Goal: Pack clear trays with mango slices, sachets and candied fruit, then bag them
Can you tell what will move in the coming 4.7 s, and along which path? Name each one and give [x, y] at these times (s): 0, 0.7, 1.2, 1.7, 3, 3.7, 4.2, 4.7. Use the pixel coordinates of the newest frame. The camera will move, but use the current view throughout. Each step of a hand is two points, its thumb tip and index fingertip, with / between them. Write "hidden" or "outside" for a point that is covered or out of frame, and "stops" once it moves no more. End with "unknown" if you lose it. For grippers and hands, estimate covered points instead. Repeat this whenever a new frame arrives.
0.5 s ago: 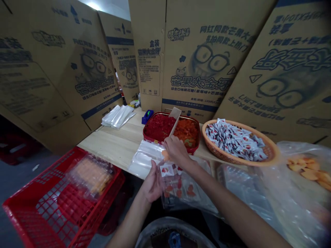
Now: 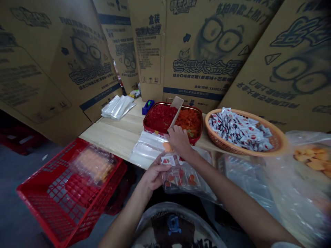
clear compartment tray: [177, 169] [179, 162] [184, 153] [187, 155] [220, 158] [208, 160] [224, 148] [232, 116]
clear tray lid: [177, 170] [179, 162] [184, 153] [187, 155] [220, 158] [208, 160] [224, 148] [232, 116]
clear plastic sleeve bag: hidden hidden hidden [156, 151] [167, 149] [198, 181] [198, 176] [203, 167]
left hand: [171, 167]/[169, 152] [172, 163]/[172, 150] [169, 162]/[168, 151] [172, 164]/[171, 152] [167, 144]/[168, 144] [200, 153]/[194, 143] [191, 149]/[187, 148] [200, 157]/[189, 145]
right hand: [166, 134]/[169, 132] [184, 149]/[183, 147] [193, 146]/[194, 142] [195, 147]/[197, 144] [234, 150]/[235, 144] [223, 151]/[223, 145] [241, 145]/[243, 139] [248, 117]/[252, 111]

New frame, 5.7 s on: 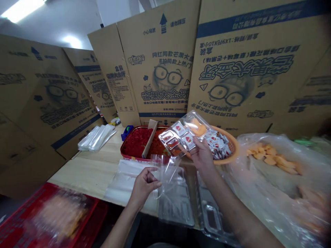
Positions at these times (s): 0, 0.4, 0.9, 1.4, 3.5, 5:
clear compartment tray: [185, 136] [180, 137] [171, 150] [162, 170] [106, 171] [106, 171]
clear tray lid: [185, 136] [180, 137] [170, 150] [158, 171] hidden hidden
clear plastic sleeve bag: [171, 187] [170, 186] [171, 189] [166, 187] [105, 174] [105, 174]
left hand: [163, 182]/[156, 170] [161, 179]/[156, 170] [156, 173]/[153, 169] [149, 172]/[151, 170] [186, 216]/[196, 197] [218, 247]/[230, 238]
right hand: [192, 138]/[198, 130] [190, 138]/[193, 130] [181, 145]/[180, 137] unknown

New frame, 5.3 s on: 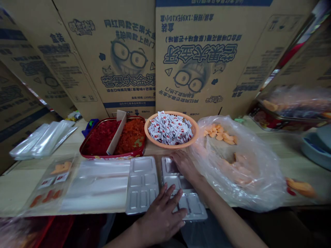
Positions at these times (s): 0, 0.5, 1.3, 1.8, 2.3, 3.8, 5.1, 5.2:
large plastic bag of mango slices: [236, 162] [236, 162] [236, 162] [236, 162] [236, 162] [236, 162] [247, 151] [243, 154]
left hand: [178, 222]/[187, 212] [179, 222]/[186, 211] [179, 223]/[187, 212] [165, 172]/[165, 167] [167, 172]/[168, 170] [169, 183]/[159, 159] [179, 173]/[172, 166] [178, 173]/[172, 166]
right hand: [172, 157]/[170, 157] [177, 158]/[176, 159] [182, 157]/[177, 156] [184, 154]/[181, 152] [184, 154]/[182, 152] [177, 157]/[174, 154] [252, 137]/[247, 136] [253, 152]/[247, 149]

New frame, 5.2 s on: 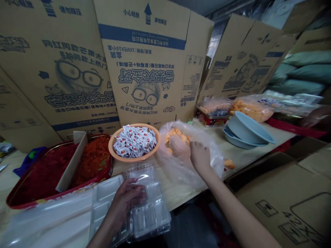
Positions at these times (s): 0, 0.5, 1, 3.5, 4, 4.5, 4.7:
clear compartment tray: [146, 196] [148, 198] [147, 197] [124, 209] [112, 211] [73, 229] [30, 244]
large plastic bag of mango slices: [189, 152] [189, 160] [191, 159] [178, 164] stops
orange mango slice: hidden hidden hidden [119, 180] [106, 184] [58, 202] [22, 223]
orange mango slice: hidden hidden hidden [177, 165] [115, 177] [73, 193] [43, 207]
left hand: [142, 186]/[137, 180] [143, 186]/[138, 180] [142, 186]/[138, 180] [115, 205]/[117, 184] [98, 215]/[103, 190] [54, 237]/[58, 210] outside/[21, 229]
right hand: [195, 148]/[192, 147] [165, 170]/[164, 171] [182, 163]/[179, 160] [178, 161]/[178, 159] [123, 176]/[115, 176] [88, 180]/[79, 182] [62, 175]/[62, 177]

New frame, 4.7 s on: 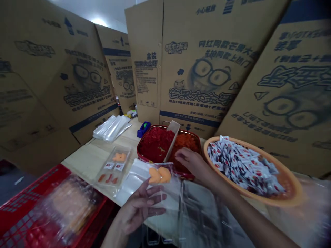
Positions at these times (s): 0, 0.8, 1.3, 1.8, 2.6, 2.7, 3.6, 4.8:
clear compartment tray: [158, 196] [142, 173] [144, 172] [147, 169] [145, 170] [144, 171] [146, 169] [149, 176]
orange mango slice: [154, 176] [134, 157] [135, 156] [137, 155] [137, 155] [136, 156] [136, 155] [138, 159]
orange mango slice: [164, 174] [141, 155] [143, 155] [144, 153] [143, 154] [143, 154] [143, 154] [146, 158]
red candied fruit piece: hidden hidden [147, 180] [150, 177] hidden hidden [150, 177] [152, 187]
orange candied fruit piece: hidden hidden hidden hidden [145, 180] [142, 183] [143, 183] [142, 192]
orange candied fruit piece: hidden hidden hidden hidden hidden hidden [147, 174] [149, 182]
left hand: [151, 203]/[152, 179] [134, 175]/[134, 163] [137, 173]/[137, 160] [139, 171]/[140, 158] [140, 171]/[141, 158] [140, 171]/[141, 159] [140, 170]/[140, 159] [140, 177]/[140, 164]
right hand: [177, 158]/[174, 158] [154, 151]/[154, 151] [167, 154]/[166, 156] unknown

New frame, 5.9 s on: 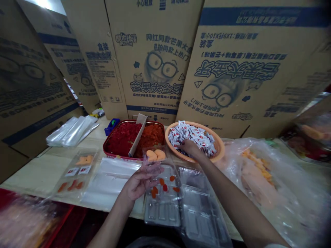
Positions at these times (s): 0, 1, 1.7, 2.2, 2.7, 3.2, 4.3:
clear compartment tray: [161, 176] [163, 179] [165, 179] [160, 179] [159, 182] [156, 187] [130, 186]
orange mango slice: [152, 156] [155, 158] [154, 157] [150, 158] [149, 160] [145, 164] [122, 166]
orange mango slice: [160, 154] [163, 158] [161, 158] [159, 158] [158, 159] [155, 163] [131, 163]
red candied fruit piece: [165, 187] [168, 192] [169, 192] [164, 192] [163, 196] [160, 201] [134, 200]
orange candied fruit piece: [154, 192] [158, 196] [159, 196] [153, 197] [152, 201] [148, 207] [122, 210]
orange candied fruit piece: [161, 181] [165, 186] [166, 186] [161, 186] [160, 189] [157, 195] [131, 195]
orange candied fruit piece: [176, 189] [180, 194] [181, 196] [175, 195] [175, 197] [172, 203] [146, 200]
orange candied fruit piece: [172, 178] [175, 182] [177, 184] [171, 182] [170, 185] [168, 190] [143, 188]
white and red sachet: hidden hidden [157, 173] [152, 173] [151, 175] [147, 180] [122, 182]
white and red sachet: hidden hidden hidden hidden [182, 147] [163, 177] [138, 175]
left hand: [152, 176]/[154, 161] [155, 182]/[158, 164] [156, 184]/[159, 163] [150, 185]/[153, 164] [149, 188]/[152, 166] [144, 193]/[147, 167] [117, 195]/[120, 169]
right hand: [181, 145]/[183, 146] [184, 144]/[183, 143] [159, 162]/[154, 164] [179, 146]/[176, 144] [182, 144]/[182, 146] [182, 166]/[180, 167] [181, 180]/[177, 170]

